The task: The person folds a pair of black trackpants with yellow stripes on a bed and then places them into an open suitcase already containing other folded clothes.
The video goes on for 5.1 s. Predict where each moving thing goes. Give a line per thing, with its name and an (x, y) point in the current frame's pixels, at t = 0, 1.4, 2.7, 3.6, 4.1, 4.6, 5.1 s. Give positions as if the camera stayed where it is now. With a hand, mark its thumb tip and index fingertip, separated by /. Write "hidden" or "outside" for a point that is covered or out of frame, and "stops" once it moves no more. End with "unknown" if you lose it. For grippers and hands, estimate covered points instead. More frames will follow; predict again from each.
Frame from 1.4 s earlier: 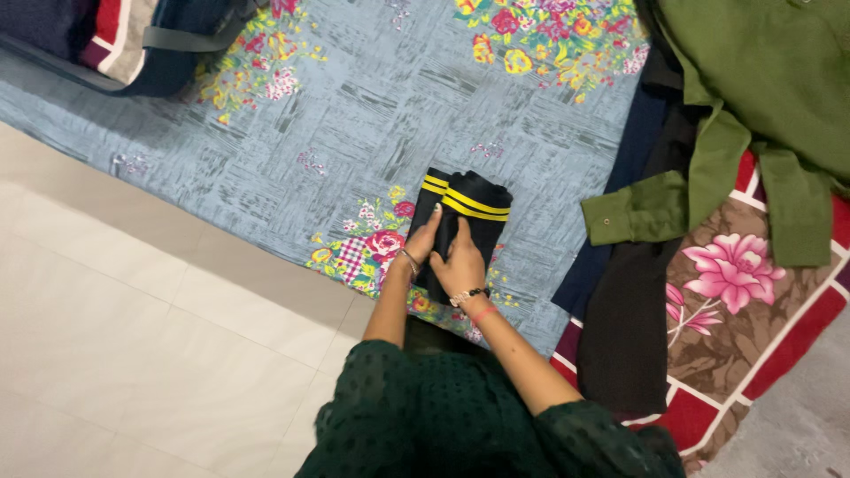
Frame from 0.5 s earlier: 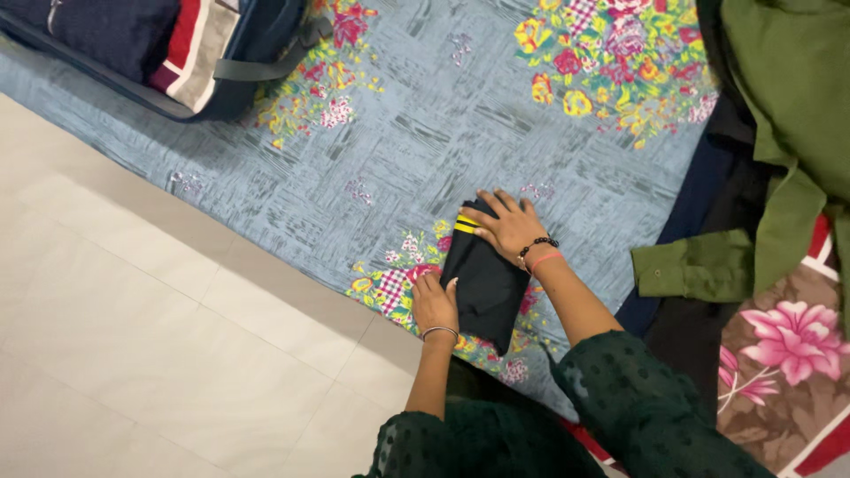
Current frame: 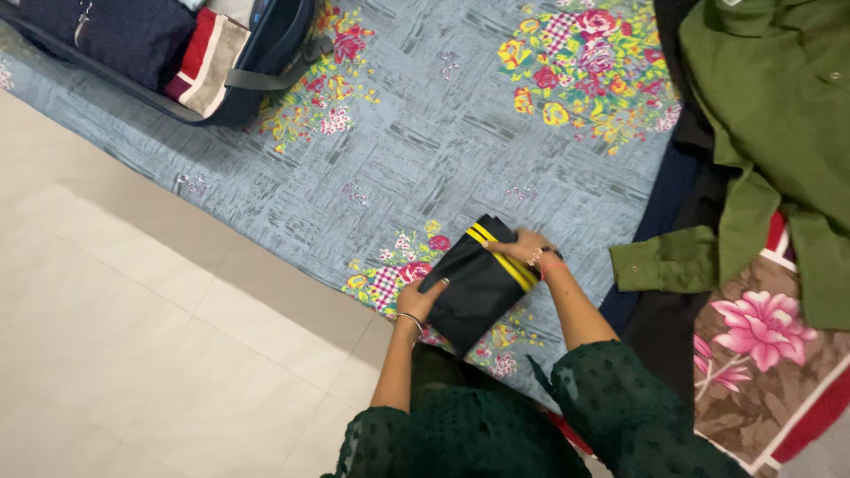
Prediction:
black trackpants with yellow stripes: (478, 284) (312, 185) (251, 72) (248, 82) (243, 37) (208, 0) (208, 0)
left hand: (445, 284)/(435, 289) (194, 195)/(195, 191) (200, 110)/(141, 55) (243, 125)/(192, 59) (206, 72)/(172, 26) (218, 136)/(207, 75) (366, 244)/(384, 200)
right hand: (487, 247)/(514, 239) (305, 155)/(336, 177) (215, 9)/(264, 15) (201, 54)/(180, 20) (191, 51)/outside (213, 136)/(224, 83) (366, 246)/(393, 206)

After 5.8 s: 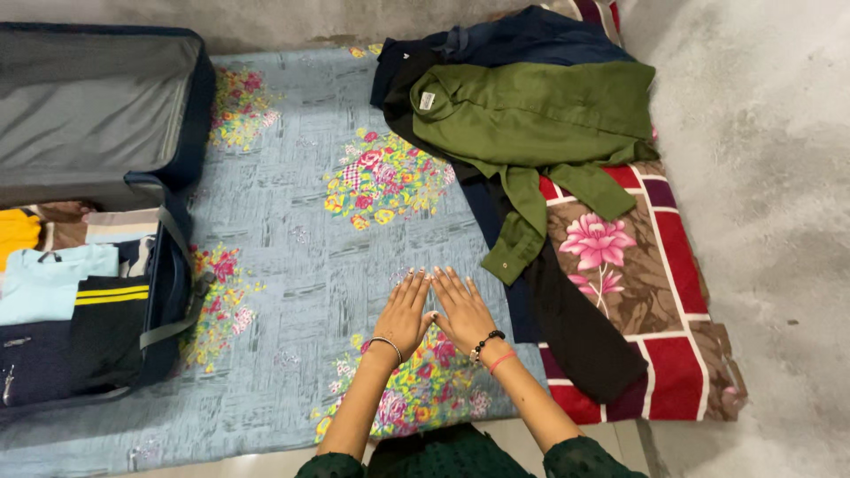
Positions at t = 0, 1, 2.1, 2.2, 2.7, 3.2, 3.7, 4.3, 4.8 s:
black cargo pants with white logo: (551, 279) (551, 279) (445, 145) (443, 163) (403, 226) (372, 293) (362, 309) (325, 323) (295, 285)
olive green shirt: (538, 117) (538, 117) (538, 117) (538, 117) (538, 117) (506, 190) (483, 179) (491, 178) (491, 178)
left hand: (434, 314)/(425, 276) (415, 176)/(409, 153) (389, 178)/(390, 174) (387, 183)/(382, 177) (346, 273)/(341, 259) (326, 355)/(322, 355) (283, 322)/(278, 316) (216, 340)/(216, 344) (309, 382)/(263, 397)
right hand: (433, 316)/(433, 276) (417, 176)/(416, 150) (420, 184)/(415, 164) (415, 203)/(410, 186) (397, 298)/(386, 273) (449, 270)/(448, 269) (383, 236)/(376, 212) (300, 228)/(304, 224) (320, 334)/(306, 303)

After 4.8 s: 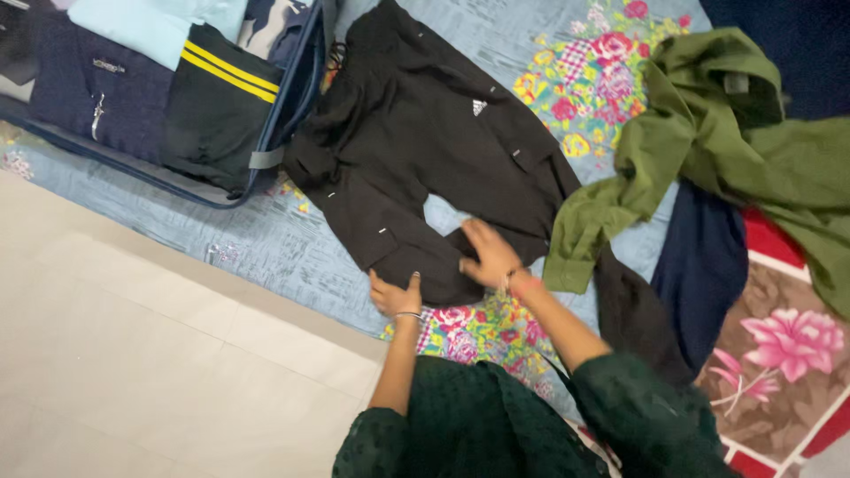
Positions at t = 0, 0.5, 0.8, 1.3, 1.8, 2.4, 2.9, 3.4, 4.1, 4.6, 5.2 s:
black cargo pants with white logo: (425, 166) (425, 166) (425, 166) (425, 166) (425, 166) (458, 168) (591, 243) (576, 263) (576, 223) (576, 223) (557, 241)
olive green shirt: (724, 146) (724, 146) (724, 146) (761, 132) (752, 149) stops
left hand: (416, 278)/(369, 269) (421, 308)/(422, 310) (457, 341)/(458, 336) (524, 366)/(520, 354) (539, 310)/(544, 275) (583, 348)/(578, 338) outside outside (559, 380)/(550, 366) (458, 290)/(456, 284) (406, 201)/(402, 212)
right hand: (462, 263)/(463, 220) (507, 309)/(511, 284) (571, 317)/(578, 290) (669, 213)/(659, 201) (620, 350)/(638, 301) (705, 339)/(708, 325) outside outside outside/(779, 467) (549, 383)/(543, 360) (493, 346)/(493, 326)

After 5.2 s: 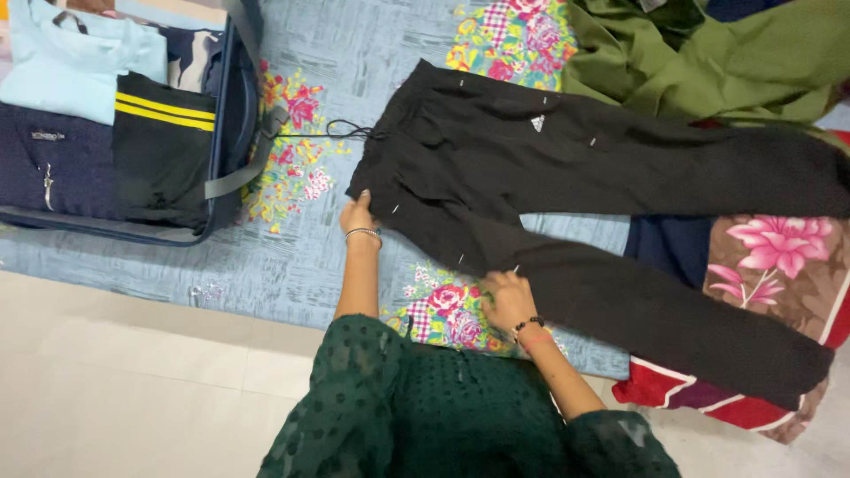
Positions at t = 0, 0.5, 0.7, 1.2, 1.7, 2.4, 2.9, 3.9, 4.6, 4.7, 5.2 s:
black cargo pants with white logo: (525, 193) (528, 198) (522, 195) (509, 194) (505, 204) (467, 156) (457, 174) (459, 172) (470, 177) (473, 179) (488, 175)
left hand: (367, 191)/(366, 204) (345, 235)/(324, 218) (353, 238)/(339, 230) (353, 239)/(341, 238) (352, 235)/(343, 229) (289, 241)/(277, 247) (296, 231)/(283, 232) (360, 264)/(353, 267) (387, 291)/(380, 294) (416, 289)/(416, 302) (523, 321)/(510, 317)
right hand: (487, 306)/(482, 287) (439, 153)/(433, 140) (389, 161)/(392, 156) (413, 206)/(399, 208) (436, 140)/(420, 123) (315, 116)/(298, 98) (402, 264)/(402, 250) (461, 312)/(459, 297) (526, 350)/(524, 340) (551, 354)/(547, 339) (684, 376)/(679, 362)

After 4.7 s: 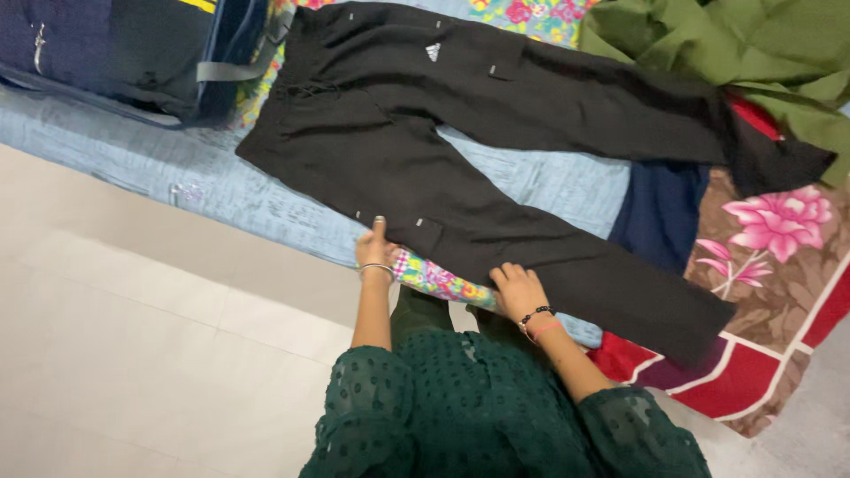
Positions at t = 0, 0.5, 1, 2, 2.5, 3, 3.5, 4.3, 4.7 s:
black cargo pants with white logo: (445, 114) (460, 111) (481, 120) (518, 139) (520, 122) (533, 112) (507, 96) (472, 115) (469, 117)
left hand: (379, 221)/(378, 237) (480, 268)/(469, 265) (564, 319)/(543, 305) (621, 356)/(616, 338) (617, 363)/(624, 340) (623, 258)/(626, 248) (622, 93)/(634, 67) (611, 60)/(613, 57) (629, 60)/(629, 50)
right hand: (498, 294)/(496, 279) (623, 328)/(620, 313) (748, 304)/(771, 294) (742, 375)/(762, 356) (751, 314)/(756, 311) (771, 225)/(795, 207) (775, 165)/(789, 142) (811, 111)/(846, 99) (815, 155)/(819, 164)

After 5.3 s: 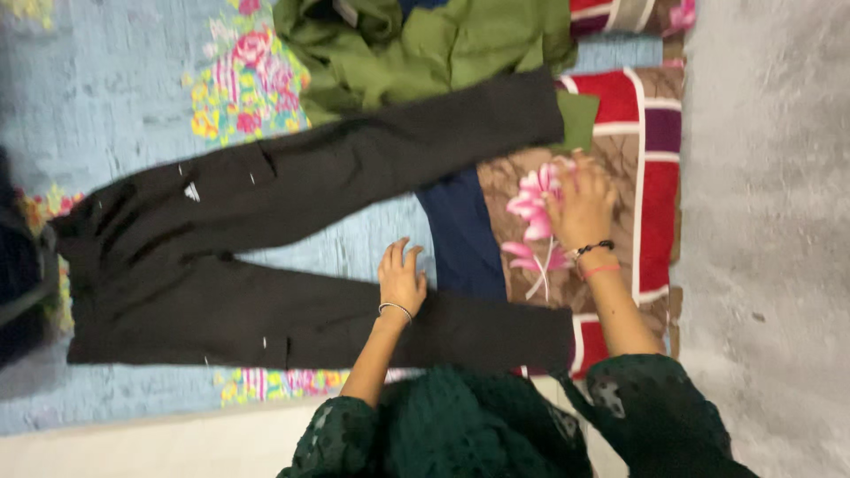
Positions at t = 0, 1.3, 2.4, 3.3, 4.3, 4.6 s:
black cargo pants with white logo: (242, 242) (242, 242) (205, 240) (146, 271) (194, 289) (211, 287)
left hand: (421, 273)/(420, 247) (373, 369)/(362, 348) (77, 248)/(78, 239) (24, 257)/(24, 247) (122, 335)/(101, 321) (136, 339)/(101, 320)
right hand: (550, 196)/(565, 158) (466, 371)/(463, 355) (189, 223)/(185, 211) (162, 233)/(154, 228) (182, 355)/(167, 346) (228, 324)/(226, 317)

